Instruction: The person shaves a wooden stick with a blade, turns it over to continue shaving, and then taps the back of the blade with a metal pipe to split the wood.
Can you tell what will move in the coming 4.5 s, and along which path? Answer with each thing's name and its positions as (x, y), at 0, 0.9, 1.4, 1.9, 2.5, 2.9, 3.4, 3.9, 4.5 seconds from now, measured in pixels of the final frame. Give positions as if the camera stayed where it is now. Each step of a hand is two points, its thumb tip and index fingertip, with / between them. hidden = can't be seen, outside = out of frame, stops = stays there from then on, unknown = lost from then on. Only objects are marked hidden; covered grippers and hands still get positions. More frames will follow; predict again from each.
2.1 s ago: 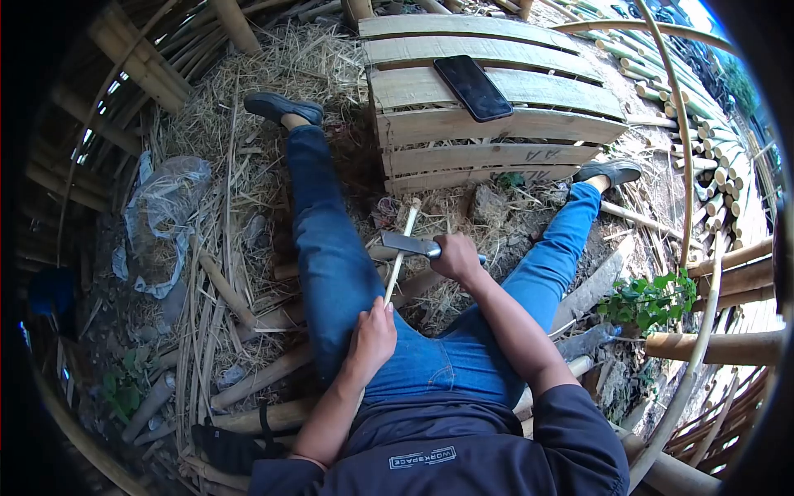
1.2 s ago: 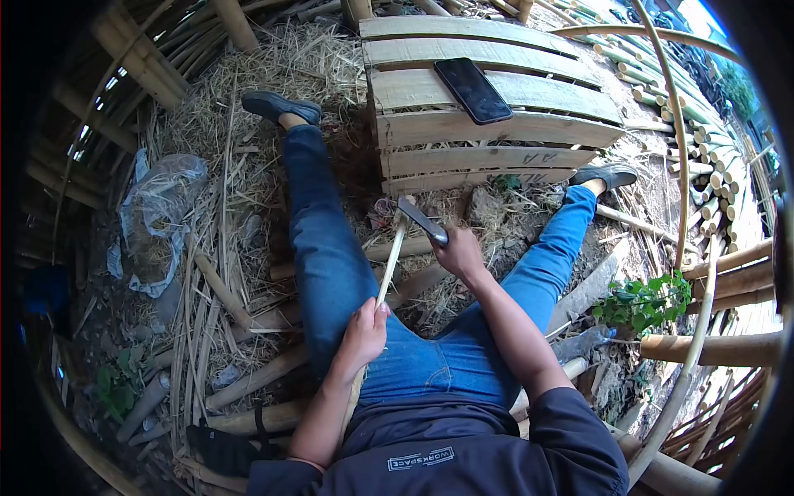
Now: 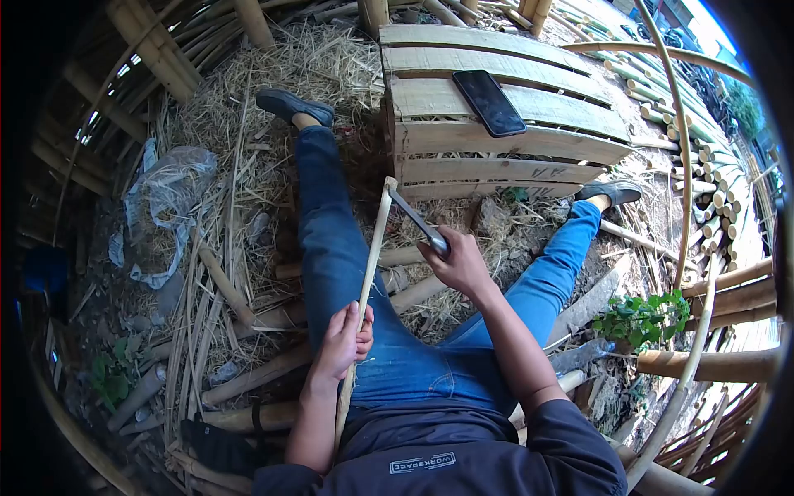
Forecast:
pale bamboo stick: (365, 298) (384, 308) (384, 305) (385, 302) (383, 307) (403, 268) (390, 306) (399, 282) (389, 307)
knife with metal pipe handle: (435, 239) (447, 232) (436, 241) (429, 246) (436, 240) (399, 229) (171, 248) (284, 324) (435, 282)
left hand: (354, 300)/(370, 322) (376, 309)/(387, 329) (376, 310)/(386, 327) (376, 309)/(386, 327) (378, 308)/(387, 326) (385, 313)/(390, 327) (386, 308)/(393, 324) (389, 309)/(394, 324) (382, 307)/(391, 326)
right hand: (425, 248)/(439, 251) (440, 233)/(450, 238) (442, 249)/(446, 245) (435, 256)/(438, 251) (434, 249)/(442, 246) (366, 299)/(360, 283) (298, 362)/(286, 343) (278, 362)/(270, 339) (444, 288)/(449, 285)

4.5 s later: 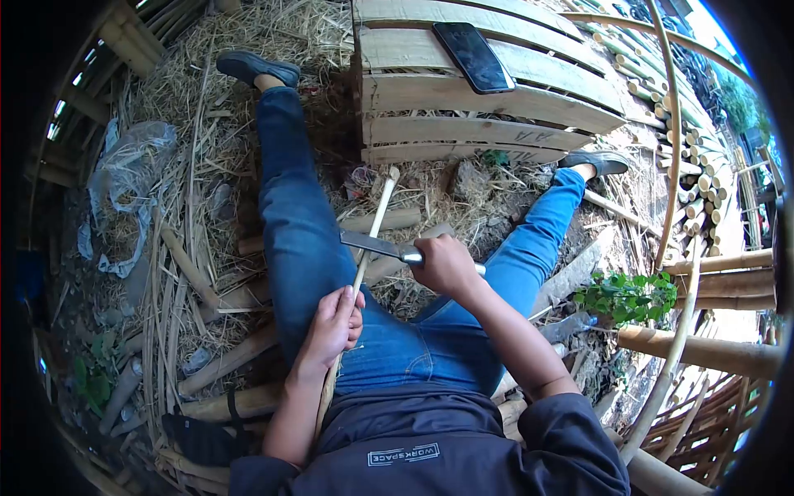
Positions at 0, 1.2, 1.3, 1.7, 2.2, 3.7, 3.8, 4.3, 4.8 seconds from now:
knife with metal pipe handle: (408, 254) (409, 240) (417, 216) (416, 227) (388, 255) (410, 219) (399, 238) (416, 221) (407, 231)
right hand: (418, 260)/(424, 257) (423, 243)/(424, 240) (427, 226)/(429, 223) (425, 234)/(428, 233) (394, 261)/(395, 254) (412, 229)/(417, 232) (405, 240)/(409, 242) (416, 228)/(426, 232) (412, 239)/(414, 239)

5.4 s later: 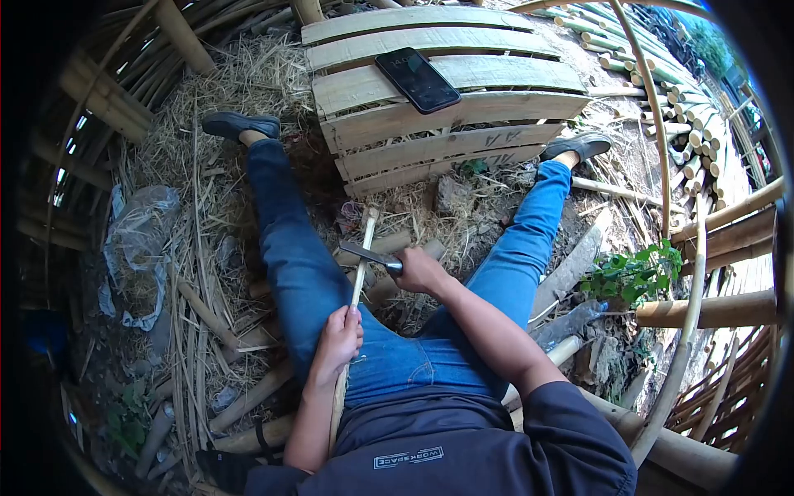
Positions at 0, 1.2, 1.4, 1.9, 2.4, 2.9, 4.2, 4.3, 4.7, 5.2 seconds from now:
knife with metal pipe handle: (391, 263) (401, 257) (396, 264) (408, 239) (402, 246) (416, 234) (404, 243) (412, 237) (402, 251) (414, 232)
left hand: (355, 307)/(360, 324) (358, 303)/(363, 322) (354, 305)/(358, 322) (356, 305)/(360, 321) (353, 310)/(356, 327) (361, 313)/(362, 329) (355, 315)/(356, 328) (359, 316)/(360, 330) (352, 289)/(359, 303) (359, 306)/(365, 322)
right hand: (394, 271)/(400, 268) (408, 263)/(410, 259) (403, 269)/(405, 265) (419, 249)/(420, 244) (410, 255)/(409, 249) (420, 243)/(418, 238) (413, 253)/(414, 249) (422, 246)/(422, 241) (408, 257)/(409, 254) (423, 241)/(424, 237)

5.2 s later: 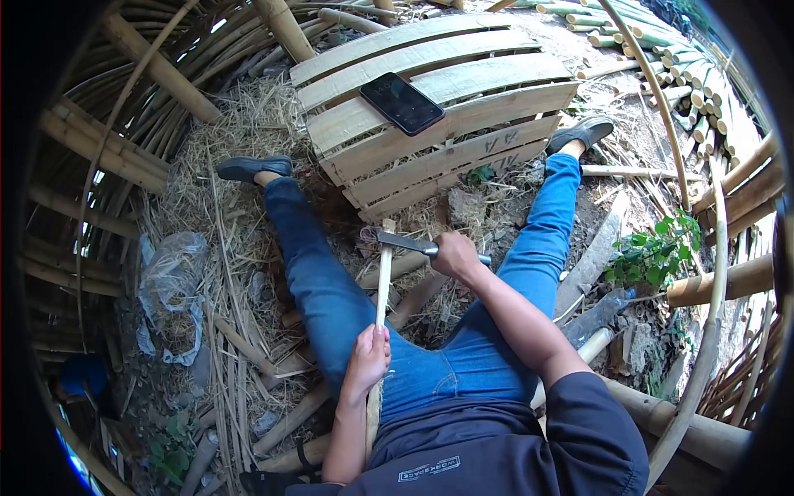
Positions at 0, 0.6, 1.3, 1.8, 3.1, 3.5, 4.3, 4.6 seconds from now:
knife with metal pipe handle: (428, 248) (415, 270) (416, 271) (430, 248) (424, 255) (427, 255) (430, 247) (417, 271)
right hand: (437, 256)/(438, 251) (425, 275)/(425, 273) (424, 278)/(425, 275) (439, 256)/(440, 251) (433, 261)/(433, 259) (433, 264)/(435, 261) (439, 254)/(440, 252) (428, 278)/(426, 273)

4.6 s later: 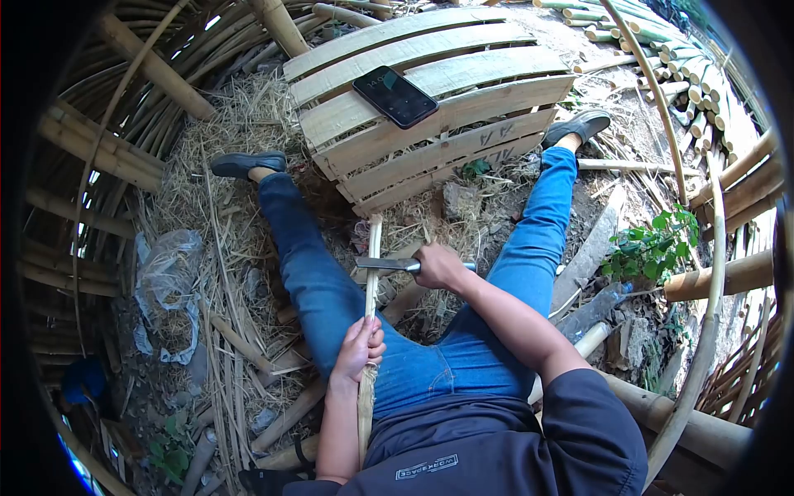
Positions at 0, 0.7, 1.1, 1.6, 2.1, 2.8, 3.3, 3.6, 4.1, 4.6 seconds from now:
knife with metal pipe handle: (412, 265) (432, 238) (422, 251) (415, 263) (421, 244) (424, 246) (417, 257) (424, 242) (425, 235) (431, 232)
left hand: (371, 315)/(375, 330) (362, 318)/(376, 320) (365, 316)/(377, 326) (363, 315)/(373, 329) (370, 321)/(378, 336) (371, 321)/(378, 336) (366, 321)/(373, 336) (372, 322)/(379, 337) (371, 326)/(375, 345) (359, 328)/(362, 347)
right hand: (423, 272)/(421, 268) (431, 245)/(435, 245) (420, 256)/(425, 255) (423, 270)/(424, 266) (432, 251)/(434, 248) (433, 254)/(434, 248) (426, 262)/(425, 259) (431, 251)/(431, 246) (429, 242)/(429, 241) (421, 235)/(430, 243)

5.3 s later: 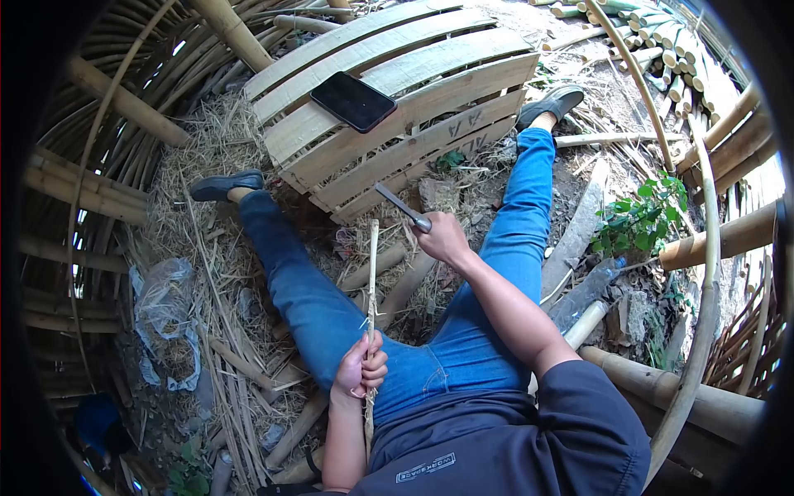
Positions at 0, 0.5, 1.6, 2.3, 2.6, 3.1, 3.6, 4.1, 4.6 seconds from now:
pale bamboo stick: (371, 329) (367, 329) (356, 314) (362, 316) (361, 316) (355, 317) (346, 321) stops
knife with metal pipe handle: (421, 222) (413, 238) (394, 272) (401, 259) (396, 268) (403, 250) (385, 280) (402, 246) (388, 283)
left hand: (365, 332)/(370, 350) (361, 331)/(370, 349) (356, 310)/(361, 318) (362, 316)/(365, 324) (363, 319)/(364, 325) (357, 316)/(359, 328) (348, 322)/(350, 330) (358, 329)/(358, 334) (352, 326)/(357, 338)
right hand: (415, 227)/(421, 232) (416, 244)/(418, 244) (399, 275)/(403, 273) (403, 263)/(407, 262) (402, 269)/(407, 267) (397, 256)/(409, 255) (393, 283)/(394, 278) (405, 254)/(407, 251) (393, 287)/(392, 282)

